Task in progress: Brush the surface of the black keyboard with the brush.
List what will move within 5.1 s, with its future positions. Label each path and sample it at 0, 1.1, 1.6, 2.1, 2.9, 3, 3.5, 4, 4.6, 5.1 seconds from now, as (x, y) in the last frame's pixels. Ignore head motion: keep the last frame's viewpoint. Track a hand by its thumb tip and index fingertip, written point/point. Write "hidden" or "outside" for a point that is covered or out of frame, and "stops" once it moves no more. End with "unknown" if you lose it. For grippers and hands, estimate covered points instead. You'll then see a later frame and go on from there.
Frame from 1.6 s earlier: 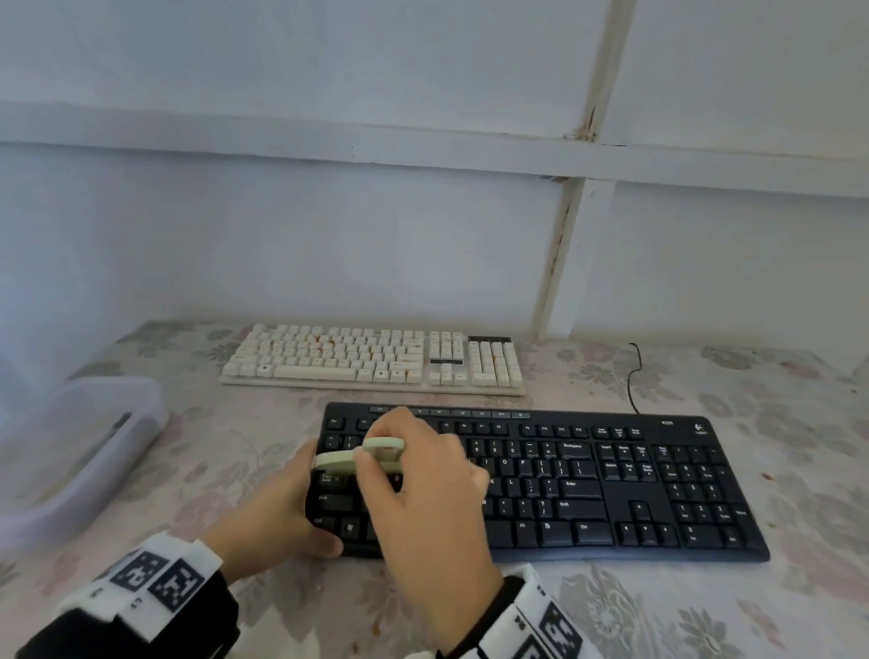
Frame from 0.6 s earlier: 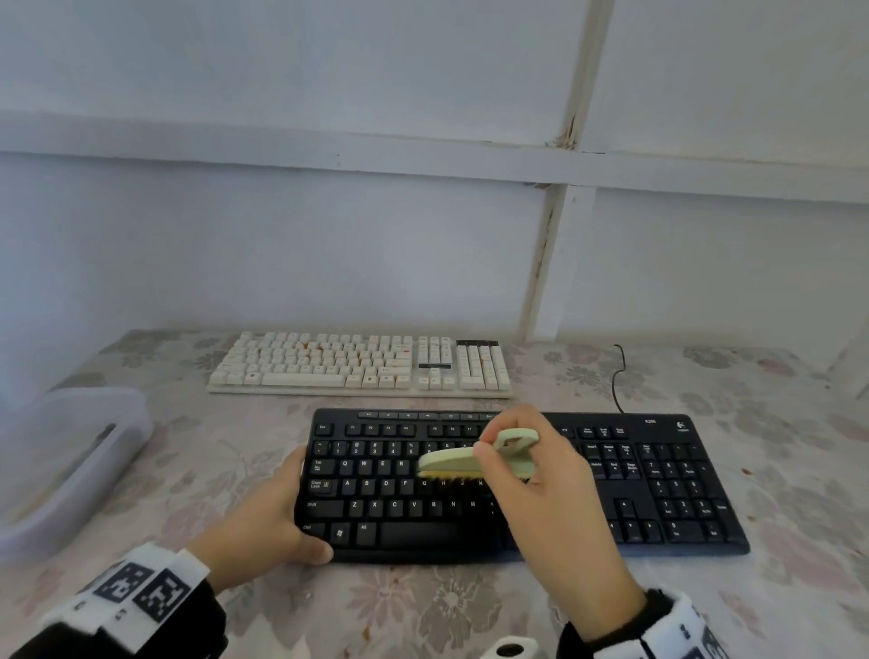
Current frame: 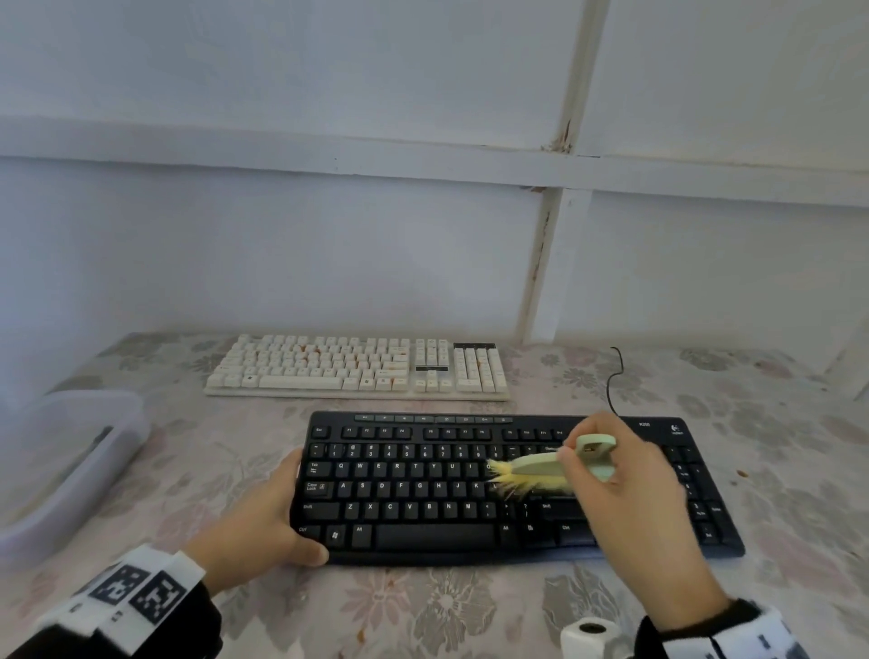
black keyboard: (508, 495) (506, 485) (504, 485) (506, 485) (522, 482) (508, 483) (507, 483) (509, 484) (482, 458) (504, 470)
green brush with yellow bristles: (549, 467) (662, 451) (676, 467) (749, 463) (384, 478) (344, 487) (343, 484) (376, 491) (460, 483) (504, 487)
right hand: (558, 450)/(563, 457) (681, 431)/(687, 439) (698, 451)/(701, 456) (768, 437)/(773, 444) (378, 466)/(396, 468) (341, 469)/(357, 471) (347, 462)/(363, 473) (386, 469)/(397, 481) (465, 466)/(471, 469) (517, 475)/(525, 481)

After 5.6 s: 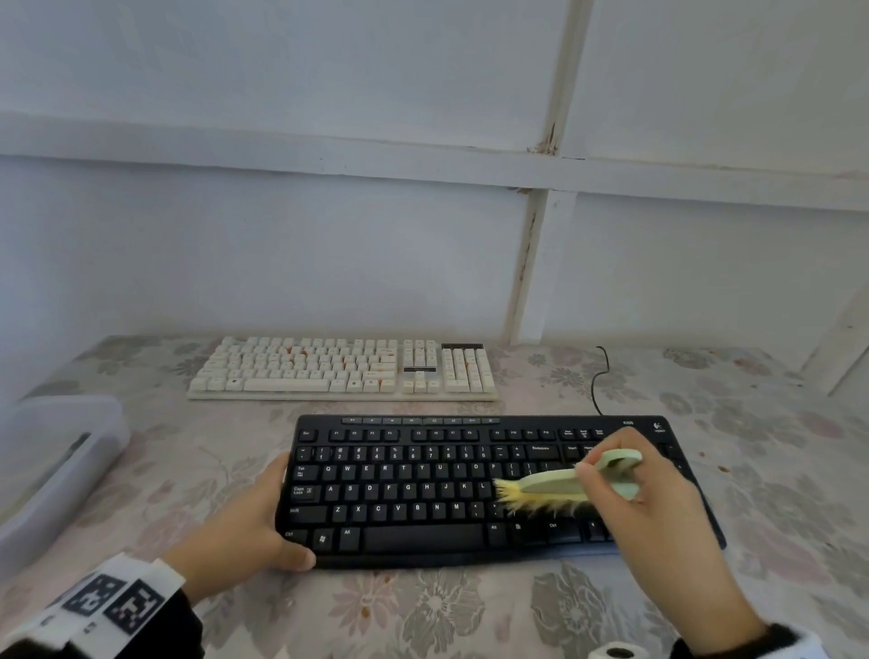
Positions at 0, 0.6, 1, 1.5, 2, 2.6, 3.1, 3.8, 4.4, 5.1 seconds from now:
green brush with yellow bristles: (562, 485) (658, 479) (706, 482) (758, 488) (343, 515) (343, 513) (357, 522) (433, 519) (521, 509) (599, 498)
right hand: (575, 465)/(583, 468) (677, 460)/(684, 474) (736, 463)/(740, 471) (806, 457)/(796, 475) (336, 509)/(360, 498) (344, 510)/(355, 504) (367, 498)/(379, 503) (440, 505)/(446, 487) (528, 499)/(528, 497) (614, 490)/(617, 499)

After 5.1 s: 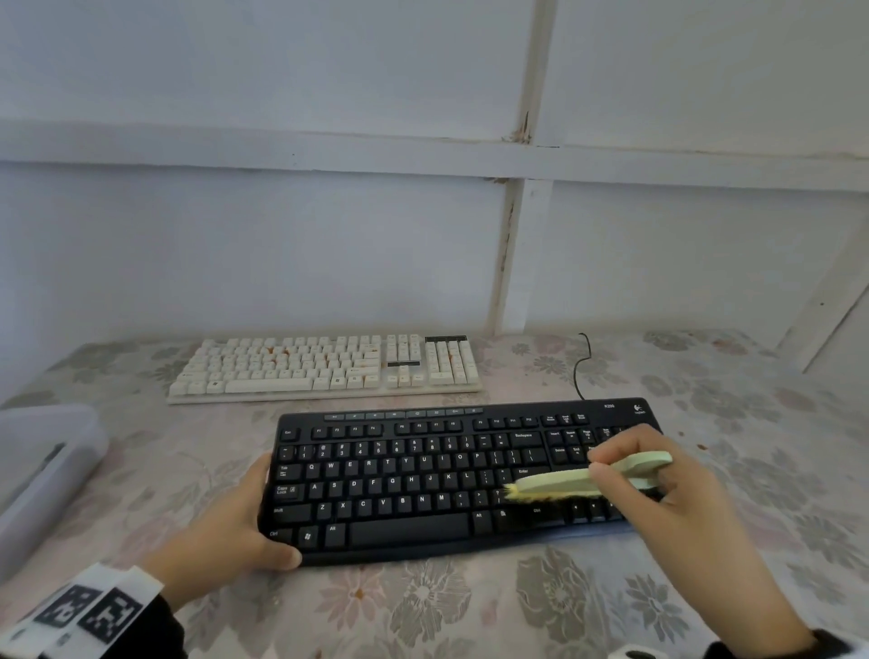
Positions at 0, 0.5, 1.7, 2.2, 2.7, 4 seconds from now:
green brush with yellow bristles: (577, 481) (662, 482) (514, 490) (393, 534) (394, 539) (548, 519)
right hand: (592, 472)/(594, 481) (680, 465)/(685, 468) (512, 490)/(520, 485) (398, 554)/(411, 534) (396, 557)/(406, 542) (565, 520)/(571, 523)

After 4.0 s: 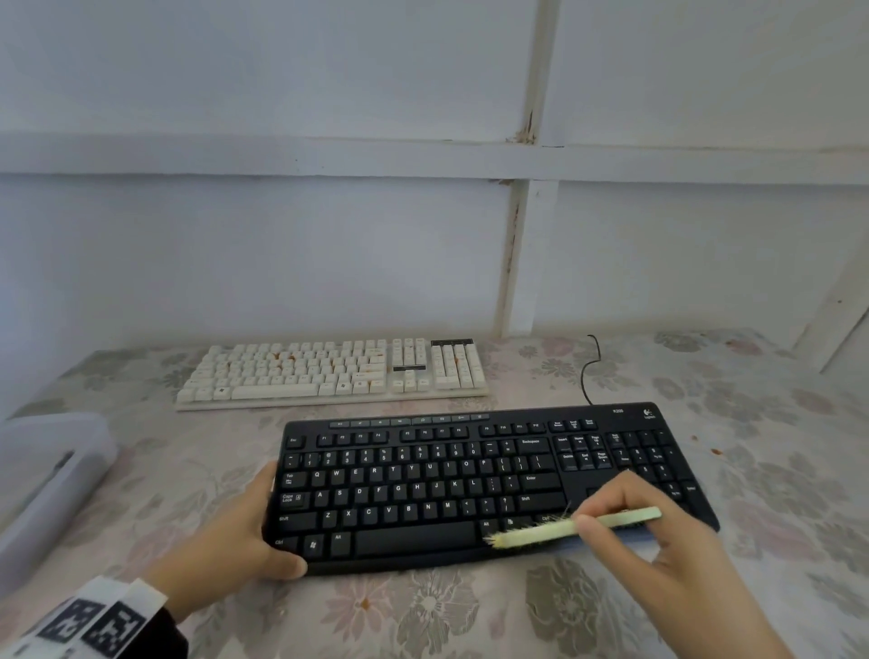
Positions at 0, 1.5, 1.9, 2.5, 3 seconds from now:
black keyboard: (483, 482) hidden hidden hidden (476, 465)

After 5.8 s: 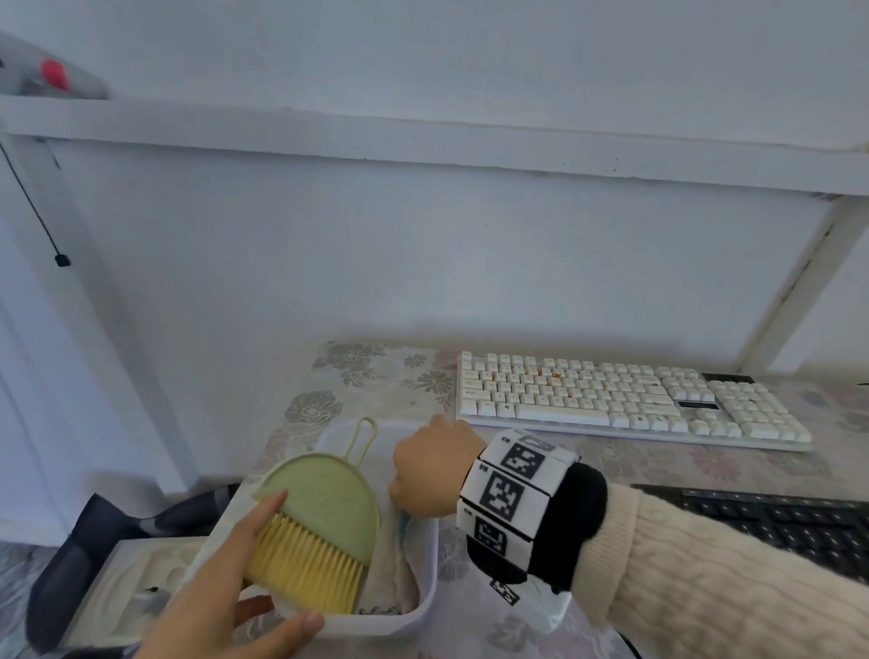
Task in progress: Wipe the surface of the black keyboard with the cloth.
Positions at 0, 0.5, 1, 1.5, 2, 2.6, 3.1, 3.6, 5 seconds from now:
black keyboard: (787, 523) (787, 523) (787, 523) (787, 523) (787, 523) (828, 572) (868, 580) (811, 581) (846, 577)
green brush with yellow bristles: hidden hidden (307, 524) (293, 510) stops
grey-beige cloth: (392, 564) (393, 555) (409, 449) (729, 445) outside outside (664, 475) hidden outside
right hand: (401, 468)/(429, 480) (403, 499)/(428, 493) (421, 394)/(434, 373) (744, 389)/(736, 373) outside/(850, 461) (853, 532)/(825, 490) (672, 460)/(650, 467) (756, 479)/(741, 485) outside/(854, 493)

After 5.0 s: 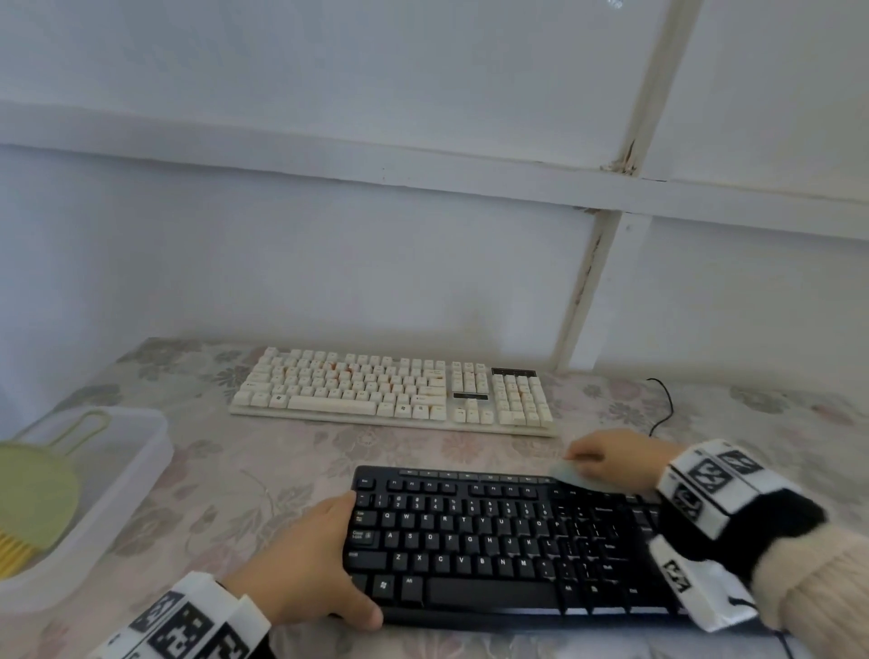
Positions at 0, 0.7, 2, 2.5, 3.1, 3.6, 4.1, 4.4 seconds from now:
black keyboard: (559, 548) (578, 546) (564, 550) (567, 549) (575, 553) (555, 550) (563, 550) (586, 549)
grey-beige cloth: (576, 477) hidden hidden hidden (370, 476) (488, 485) (535, 469) (369, 465)
right hand: (569, 466)/(559, 470) (375, 443)/(385, 452) (705, 465)/(690, 468) (704, 461)/(693, 461) (391, 467)/(380, 468) (499, 474)/(478, 475) (523, 457)/(533, 468) (377, 457)/(377, 461)

